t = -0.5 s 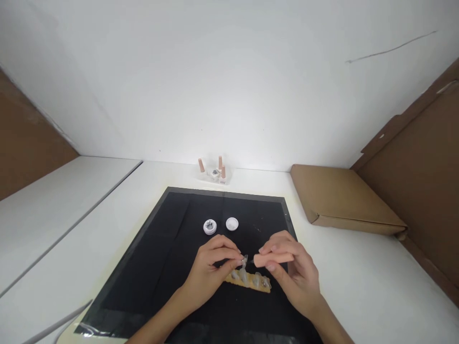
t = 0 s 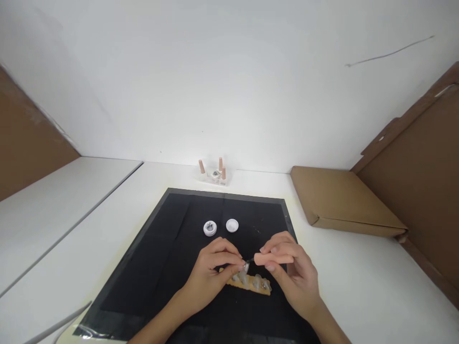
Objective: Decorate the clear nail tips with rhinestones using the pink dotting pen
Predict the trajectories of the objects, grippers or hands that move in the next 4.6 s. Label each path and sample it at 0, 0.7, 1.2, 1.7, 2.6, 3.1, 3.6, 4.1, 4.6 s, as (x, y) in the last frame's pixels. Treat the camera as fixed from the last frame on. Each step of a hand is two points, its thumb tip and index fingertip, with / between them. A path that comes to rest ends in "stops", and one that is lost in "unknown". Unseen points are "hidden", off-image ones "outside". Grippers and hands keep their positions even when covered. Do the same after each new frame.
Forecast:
clear nail tip with silver decoration: (245, 267) (246, 265) (246, 265) (247, 266) (247, 269) (246, 268) (246, 269) (245, 268) (239, 250)
left hand: (242, 263)/(247, 268) (243, 262)/(247, 267) (244, 264)/(248, 268) (244, 264)/(248, 270) (245, 265)/(248, 271) (244, 265)/(248, 271) (244, 266)/(248, 271) (244, 265)/(247, 271) (239, 254)/(239, 257)

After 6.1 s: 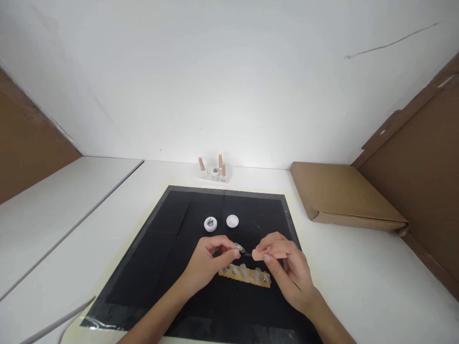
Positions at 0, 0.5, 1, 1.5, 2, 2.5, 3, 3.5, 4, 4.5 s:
clear nail tip with silver decoration: (240, 248) (241, 249) (243, 254) (242, 256) (243, 258) (244, 262) (246, 262) (246, 263) (244, 263) (242, 261)
left hand: (240, 250)/(240, 256) (241, 254)/(241, 259) (243, 256)/(242, 262) (242, 256)/(243, 261) (244, 257)/(246, 263) (244, 258)/(247, 263) (244, 259)/(249, 264) (244, 259)/(249, 265) (242, 259)/(247, 265) (239, 254)/(244, 262)
right hand: (268, 255)/(265, 255) (265, 253)/(262, 257) (269, 248)/(269, 251) (270, 246)/(271, 249) (265, 253)/(267, 252) (272, 251)/(275, 249) (269, 248)/(271, 252) (266, 250)/(266, 253) (273, 245)/(273, 244) (269, 245)/(269, 248)

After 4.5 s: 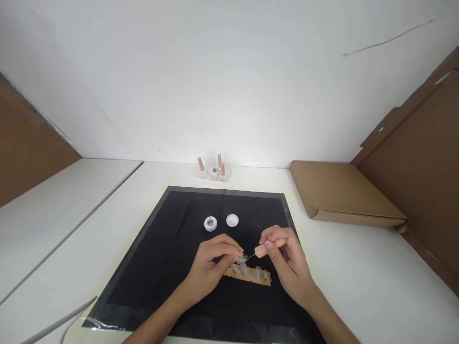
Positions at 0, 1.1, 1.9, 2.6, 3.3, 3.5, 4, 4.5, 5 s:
pink-handled nail brush pen: (268, 247) (268, 251) (268, 258) (264, 264) stops
clear nail tip with silver decoration: (242, 259) (242, 250) (242, 250) (240, 247) (240, 247) (244, 251) (240, 246) (245, 254) (243, 256)
left hand: (239, 252)/(244, 260) (240, 248)/(241, 254) (241, 249)/(240, 255) (241, 248)/(240, 253) (241, 249)/(240, 254) (244, 252)/(242, 258) (240, 247)/(238, 253) (242, 252)/(244, 258) (241, 253)/(244, 259)
right hand: (269, 243)/(269, 245) (270, 256)/(272, 255) (271, 265)/(266, 267) (265, 272)/(264, 281) (267, 271)/(260, 279) (267, 282)/(260, 282) (265, 266)/(257, 276) (265, 264)/(259, 274) (267, 268)/(264, 281)

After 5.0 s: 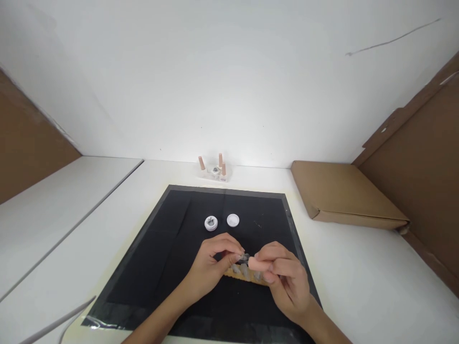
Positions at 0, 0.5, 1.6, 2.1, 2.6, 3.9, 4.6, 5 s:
pink-handled nail brush pen: (263, 266) (273, 261) (268, 249) (259, 262) (264, 256) stops
clear nail tip with silver decoration: (244, 257) (242, 258) (243, 257) (241, 254) (235, 250) (195, 221) (210, 248) (209, 248)
left hand: (242, 253)/(244, 260) (239, 251)/(244, 261) (240, 251)/(244, 260) (242, 254)/(240, 259) (238, 249)/(236, 252) (199, 229)/(197, 226) (211, 255)/(211, 252) (199, 251)/(202, 244)
right hand: (268, 270)/(265, 282) (273, 259)/(274, 263) (269, 249)/(268, 255) (263, 264)/(260, 272) (268, 257)/(263, 266) (264, 252)/(261, 261) (263, 251)/(261, 259) (265, 250)/(262, 257)

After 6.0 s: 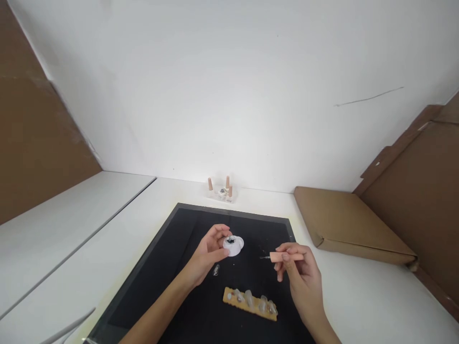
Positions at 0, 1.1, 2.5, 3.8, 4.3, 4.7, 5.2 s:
pink-handled nail brush pen: (283, 257) (278, 276) (268, 274) (262, 277) (261, 276) (256, 275) (253, 275)
small white jar of silver nail decoration: (232, 246) (234, 259) (238, 260) (240, 262) stops
left hand: (229, 249)/(227, 230) (227, 249)/(236, 245) (237, 261)/(243, 245) (237, 260)/(245, 250) (238, 258)/(245, 250) (239, 257)/(244, 252) (244, 260)/(245, 253)
right hand: (286, 252)/(285, 256) (273, 280)/(279, 271) (266, 277)/(265, 273) (261, 281)/(257, 282) (261, 279)/(259, 282) (260, 281)/(252, 278) (255, 279)/(248, 279)

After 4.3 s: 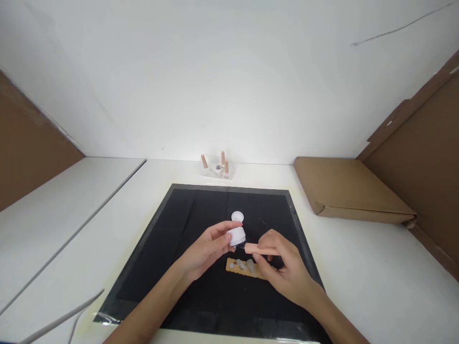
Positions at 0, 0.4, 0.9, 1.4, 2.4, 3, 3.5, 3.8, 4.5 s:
pink-handled nail brush pen: (259, 249) (254, 249) (251, 248) (257, 248) (271, 236) (273, 235) (276, 237) (279, 236) (279, 235)
clear nail tip with silver decoration: hidden hidden hidden hidden (217, 245) (217, 245) (217, 245) (217, 245) (229, 234)
small white jar of silver nail decoration: (237, 236) (236, 236) (238, 237) (237, 235) (221, 220) (215, 219) stops
left hand: (234, 234)/(242, 225) (235, 233)/(241, 227) (241, 235)/(242, 227) (238, 233)/(241, 226) (220, 221)/(218, 209) (218, 224)/(214, 214) (208, 228)/(210, 210) (206, 247)/(211, 245) (233, 242)/(233, 241)
right hand: (259, 252)/(257, 255) (258, 253)/(249, 252) (253, 252)/(246, 252) (257, 249)/(255, 251) (269, 233)/(272, 237) (271, 232)/(274, 237) (274, 233)/(277, 238) (277, 232)/(280, 236) (277, 231)/(280, 234)

